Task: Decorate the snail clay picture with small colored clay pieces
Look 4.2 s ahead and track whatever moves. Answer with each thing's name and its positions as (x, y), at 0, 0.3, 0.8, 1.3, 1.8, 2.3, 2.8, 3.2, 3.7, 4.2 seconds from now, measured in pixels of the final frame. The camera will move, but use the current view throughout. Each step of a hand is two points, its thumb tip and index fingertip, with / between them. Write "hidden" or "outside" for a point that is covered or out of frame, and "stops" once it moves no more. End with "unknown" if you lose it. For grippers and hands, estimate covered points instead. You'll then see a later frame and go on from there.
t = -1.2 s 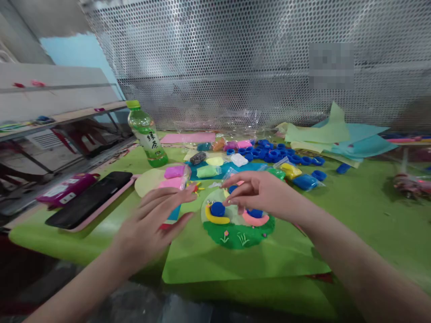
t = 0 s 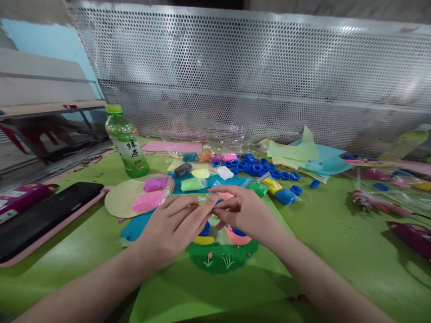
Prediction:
left hand: (201, 215)/(211, 201) (202, 215)/(215, 198) (206, 198)/(208, 185) (211, 201)/(211, 196) (211, 204)/(210, 200) (213, 203)/(215, 203) (210, 201)/(209, 191) (205, 196)/(206, 190) (202, 199)/(204, 188) (189, 187)/(189, 177)
right hand: (216, 214)/(208, 193) (216, 215)/(208, 194) (221, 197)/(218, 193) (217, 204)/(204, 202) (213, 208)/(203, 206) (217, 211)/(203, 199) (223, 199)/(212, 196) (220, 202)/(217, 204) (222, 198)/(222, 203) (240, 180)/(247, 187)

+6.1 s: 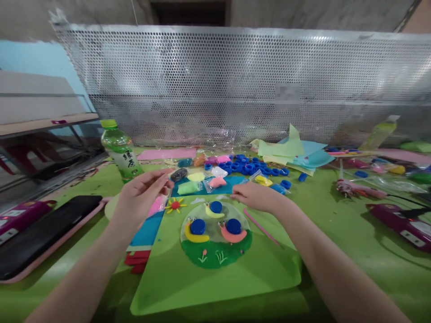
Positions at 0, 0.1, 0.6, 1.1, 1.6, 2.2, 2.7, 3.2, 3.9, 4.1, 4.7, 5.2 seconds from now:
bag of pink clay: (158, 205) (158, 205) (158, 205) (158, 205) (158, 205) (158, 205) (158, 205) (158, 205) (158, 205) (158, 205) (150, 202) (157, 186)
left hand: (169, 179)/(170, 172) (170, 180)/(171, 174) (176, 210)/(175, 199) (183, 272)/(183, 261) (165, 231)/(168, 225) (173, 227)/(184, 216) (161, 226)/(171, 208) (156, 228)/(169, 213) (133, 220)/(143, 208) (115, 216)/(120, 208) (161, 213)/(160, 190) (168, 189)/(163, 175)
right hand: (233, 196)/(239, 203) (233, 197)/(240, 204) (235, 202)/(240, 206) (224, 212)/(232, 211) (195, 240)/(203, 237) (177, 250)/(188, 250) (179, 238)/(188, 238) (171, 230)/(177, 229) (187, 197)/(185, 198) (211, 182)/(209, 182) (229, 175)/(230, 183) (239, 169)/(251, 180)

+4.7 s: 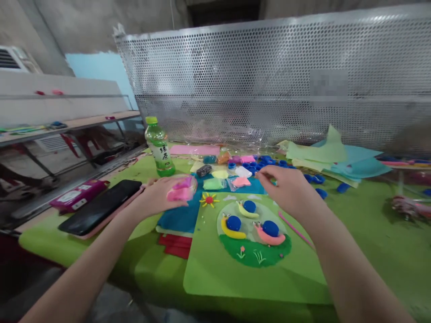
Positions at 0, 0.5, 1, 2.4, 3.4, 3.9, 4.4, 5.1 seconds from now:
bag of light green clay: (213, 184) (213, 184) (213, 184) (220, 186) (220, 190) (223, 188) (218, 175) (216, 176)
bag of pink clay: (180, 192) (188, 179) (177, 192) (172, 192) stops
left hand: (189, 203)/(188, 183) (197, 182)/(192, 169) (182, 195)/(179, 177) (227, 194)/(228, 174) (230, 200)/(233, 177) (231, 197)/(233, 175) (217, 182)/(219, 168) (228, 199)/(228, 180)
right hand: (259, 176)/(259, 184) (271, 170)/(284, 183) (264, 178)/(274, 191) (242, 190)/(231, 189) (235, 190)/(230, 190) (245, 183)/(240, 185) (242, 178)/(238, 181) (223, 197)/(224, 186)

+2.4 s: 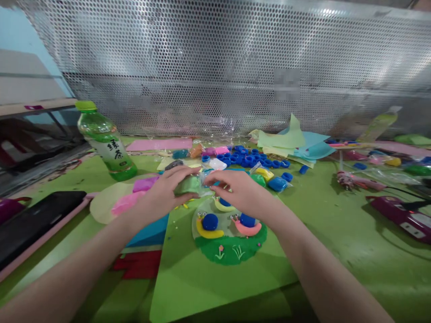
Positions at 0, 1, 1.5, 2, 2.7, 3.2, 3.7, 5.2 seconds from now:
bag of light green clay: (191, 185) (190, 190) (192, 188) (189, 171) (186, 176) stops
left hand: (199, 193)/(199, 170) (202, 201)/(203, 173) (203, 196)/(203, 172) (189, 180)/(190, 164) (197, 201)/(195, 178) (184, 189)/(136, 133) (187, 187)/(180, 159) (194, 182)/(184, 159)
right hand: (215, 187)/(203, 187) (206, 187)/(201, 188) (217, 179)/(212, 182) (213, 173)/(210, 177) (191, 199)/(194, 185) (190, 185)/(195, 175) (200, 190)/(185, 179) (203, 188)/(198, 191)

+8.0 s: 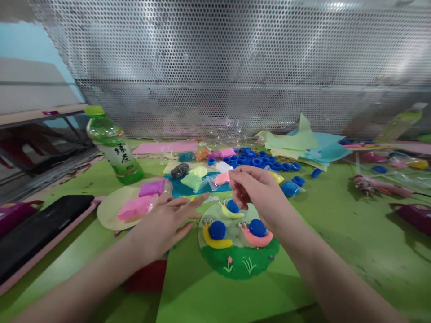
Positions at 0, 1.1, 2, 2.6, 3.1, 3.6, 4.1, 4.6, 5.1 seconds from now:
left hand: (194, 221)/(209, 200) (194, 208)/(194, 210) (185, 197)/(180, 207) (188, 205)/(186, 213) (190, 208)/(193, 208) (186, 202)/(189, 204) (194, 217)/(196, 218) (215, 221)/(220, 217) (220, 226)/(226, 202)
right hand: (228, 174)/(236, 188) (233, 169)/(236, 183) (235, 210)/(264, 247) unknown

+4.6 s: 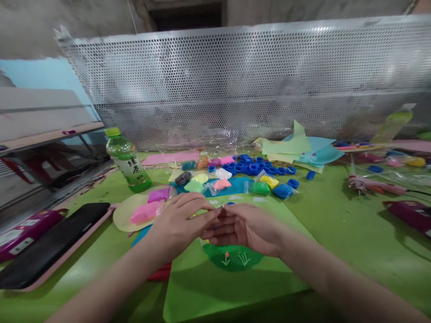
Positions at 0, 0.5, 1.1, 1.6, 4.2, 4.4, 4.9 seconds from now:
left hand: (211, 217)/(216, 215) (216, 223)/(221, 203) (185, 230)/(186, 207) (167, 242)/(168, 225) (175, 248)/(178, 242) stops
right hand: (222, 207)/(209, 217) (217, 221)/(209, 221) (215, 239)/(202, 238) (213, 249)/(192, 241) (224, 254)/(208, 257) (226, 252)/(208, 252) (225, 239)/(212, 239)

